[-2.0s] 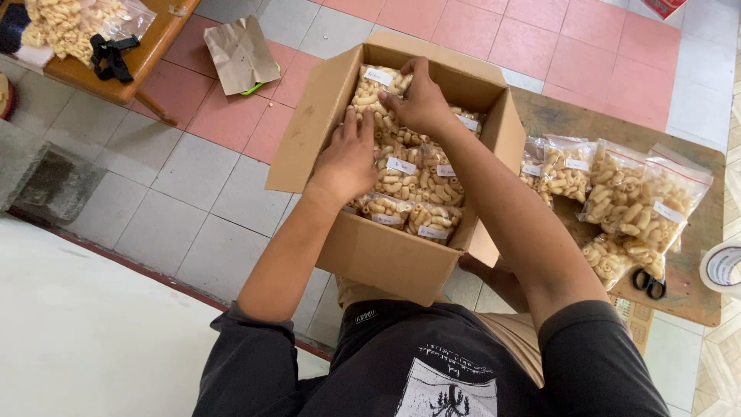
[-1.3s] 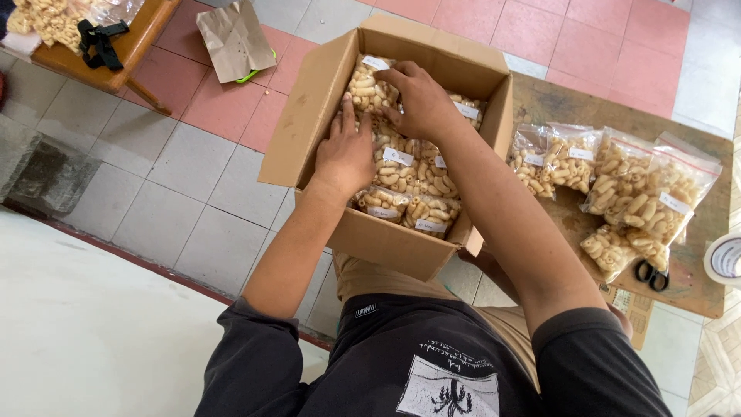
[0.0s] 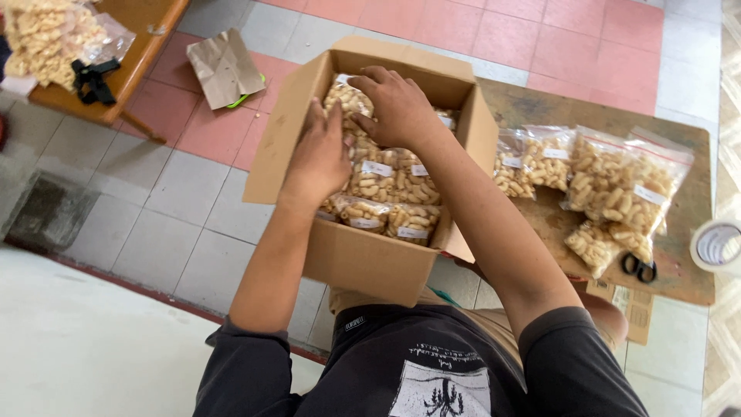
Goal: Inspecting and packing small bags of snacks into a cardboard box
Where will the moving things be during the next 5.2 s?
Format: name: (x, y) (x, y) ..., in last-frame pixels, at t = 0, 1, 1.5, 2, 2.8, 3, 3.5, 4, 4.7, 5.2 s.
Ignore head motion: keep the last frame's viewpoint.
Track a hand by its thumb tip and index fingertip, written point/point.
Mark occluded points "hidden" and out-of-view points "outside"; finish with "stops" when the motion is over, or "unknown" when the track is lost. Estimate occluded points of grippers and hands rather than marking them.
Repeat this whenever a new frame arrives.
small labeled clear snack bag: (644, 188) (644, 188) (645, 196) (605, 206) (543, 230) (553, 229) (551, 230) (536, 225) (570, 239) (570, 242)
left hand: (348, 142)/(337, 101) (610, 288)/(593, 250) (603, 281)/(593, 252) (598, 236)/(549, 198) (551, 221)/(542, 215) (553, 221)/(547, 215) (548, 225)/(544, 224) (550, 224)/(543, 226) (573, 230)/(571, 245) (573, 231)/(557, 201)
right hand: (356, 116)/(349, 79) (675, 233)/(691, 232) (639, 216)/(674, 229) (586, 227)/(631, 217) (559, 226)/(566, 225) (569, 223)/(581, 219) (562, 229)/(574, 225) (553, 227)/(565, 210) (643, 234)/(663, 238) (603, 237)/(593, 227)

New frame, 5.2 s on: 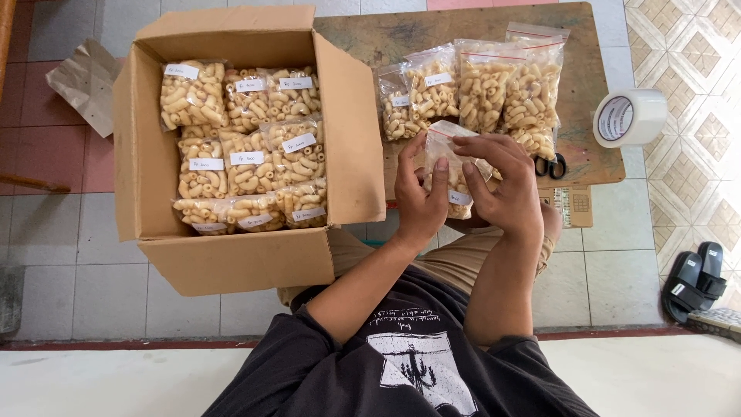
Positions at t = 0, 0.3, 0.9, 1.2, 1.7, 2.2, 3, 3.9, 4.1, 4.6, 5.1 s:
small labeled clear snack bag: (454, 171) (451, 172) (465, 168) (452, 161) (458, 157) (456, 171) (451, 163) (437, 157) (435, 152) (346, 141) (234, 97)
left hand: (441, 162)/(422, 135) (429, 166)/(406, 141) (472, 173)/(461, 154) (448, 156)/(449, 166) (463, 166)/(448, 147) (462, 174)/(415, 133) (455, 171)/(424, 137) (436, 149)/(411, 131) (434, 145)/(404, 123) (341, 146)/(309, 120) (216, 149)/(195, 78)
right hand: (465, 161)/(455, 153) (477, 148)/(486, 126) (477, 163)/(516, 108) (464, 171)/(477, 136) (472, 151)/(482, 150) (465, 163)/(450, 153) (459, 181)/(479, 128) (461, 135)/(450, 136) (446, 144)/(449, 130) (349, 175)/(387, 89) (228, 90)/(238, 60)

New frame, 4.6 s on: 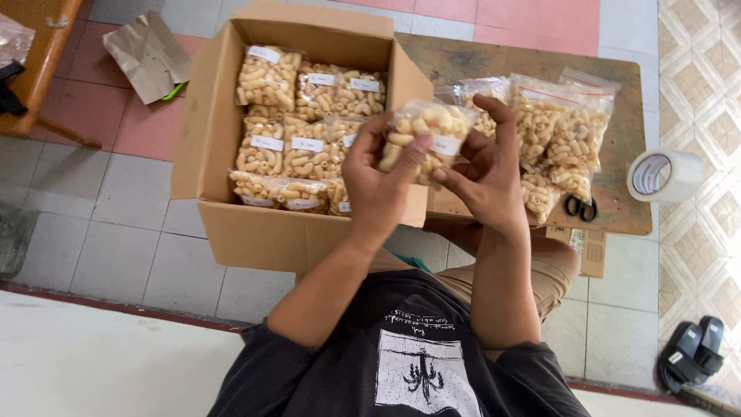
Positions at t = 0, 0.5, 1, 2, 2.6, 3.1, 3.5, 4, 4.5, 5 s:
small labeled clear snack bag: (425, 141) (312, 86) (305, 86) (305, 78) (322, 81) stops
small labeled clear snack bag: (537, 197) (537, 197) (537, 197) (537, 197) (537, 197) (537, 197) (519, 192) (512, 187) (497, 182) (502, 192)
small labeled clear snack bag: (536, 119) (536, 119) (536, 119) (536, 119) (536, 119) (536, 119) (529, 140) (539, 139) stops
left hand: (432, 143)/(403, 115) (289, 129)/(285, 61) (281, 118)/(292, 57) (300, 101)/(294, 56) (491, 162)/(490, 126) (529, 211)/(518, 185) (512, 186)/(513, 179) (499, 178)/(459, 183) (497, 181)/(487, 169) (506, 183)/(504, 180)
right hand: (428, 172)/(478, 101) (312, 77)/(327, 53) (310, 103)/(301, 63) (313, 97)/(305, 59) (521, 107)/(525, 93) (525, 215)/(558, 186) (506, 199)/(521, 183) (510, 195)/(521, 181) (508, 186)/(515, 177) (517, 190)/(524, 184)

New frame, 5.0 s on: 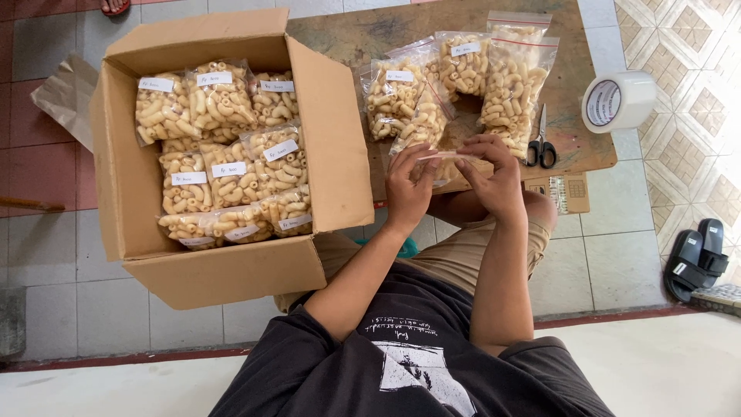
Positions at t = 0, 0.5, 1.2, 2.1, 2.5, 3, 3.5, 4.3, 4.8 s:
small labeled clear snack bag: (442, 164) (458, 169) (450, 172) (457, 159) (457, 170) (441, 172) (446, 162) (463, 164) (441, 160)
left hand: (439, 157)/(437, 153) (435, 160)/(438, 163) (452, 171)/(437, 155) (463, 182)/(449, 156) (467, 184)/(445, 146) (442, 163)/(420, 153) (438, 159)/(423, 145) (471, 177)/(431, 158) (437, 175)/(410, 149)
right hand: (456, 160)/(461, 151) (452, 176)/(460, 162) (468, 160)/(468, 155) (464, 148)/(471, 159) (462, 163)/(451, 150) (445, 187)/(455, 146) (448, 159)/(459, 135) (494, 133)/(476, 143) (475, 127)/(463, 132)

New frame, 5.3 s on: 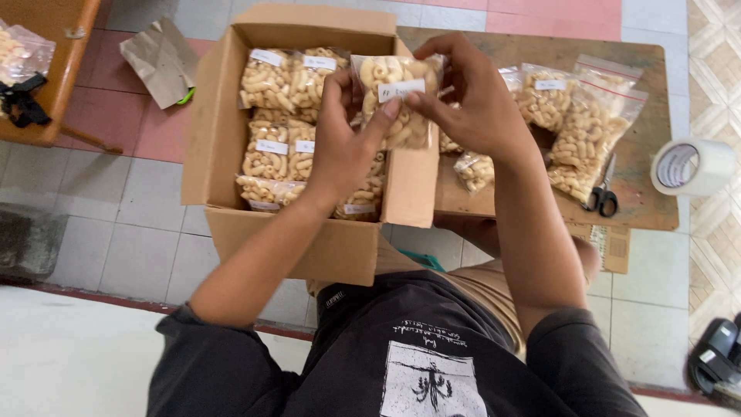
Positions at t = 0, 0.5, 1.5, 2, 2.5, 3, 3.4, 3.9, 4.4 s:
small labeled clear snack bag: (397, 98) (367, 77) (353, 87) (356, 84) (352, 86) (360, 87) stops
small labeled clear snack bag: (475, 169) (475, 169) (475, 169) (475, 169) (475, 169) (475, 169) (475, 169) (507, 143) (552, 156)
left hand: (396, 104)/(370, 76) (333, 93)/(328, 46) (322, 97)/(328, 60) (320, 91)/(328, 60) (337, 92)/(327, 57) (348, 88)/(343, 48) (510, 104)/(510, 50) (513, 160)/(484, 134) (517, 173)/(526, 192)
right hand: (405, 93)/(419, 62) (355, 59)/(373, 38) (333, 112)/(337, 71) (369, 108)/(333, 68) (360, 121)/(336, 51) (364, 98)/(346, 54) (513, 83)/(524, 39) (520, 154)/(522, 152) (550, 147)/(546, 149)

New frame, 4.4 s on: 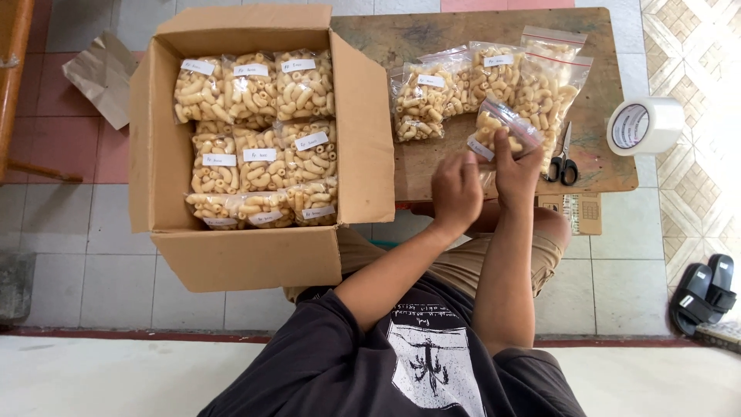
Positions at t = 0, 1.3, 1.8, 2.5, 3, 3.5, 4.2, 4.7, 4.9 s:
small labeled clear snack bag: (501, 133) (482, 164) (492, 165) (497, 157) (487, 174) (485, 162) (490, 154) stops
left hand: (468, 155)/(481, 172) (468, 150)/(461, 156) (491, 162)/(486, 154) (502, 176)/(487, 153) (499, 175)/(485, 141) (487, 160)/(464, 126) (496, 161)/(478, 135) (492, 159)/(478, 139) (484, 153)/(475, 139)
right hand: (498, 124)/(496, 126) (480, 161)/(487, 153) (498, 151)/(503, 153) (531, 164)/(518, 158) (513, 154)/(494, 145) (499, 146)/(501, 132) (512, 134)/(516, 134) (511, 139)/(507, 155) (515, 137)/(504, 160)

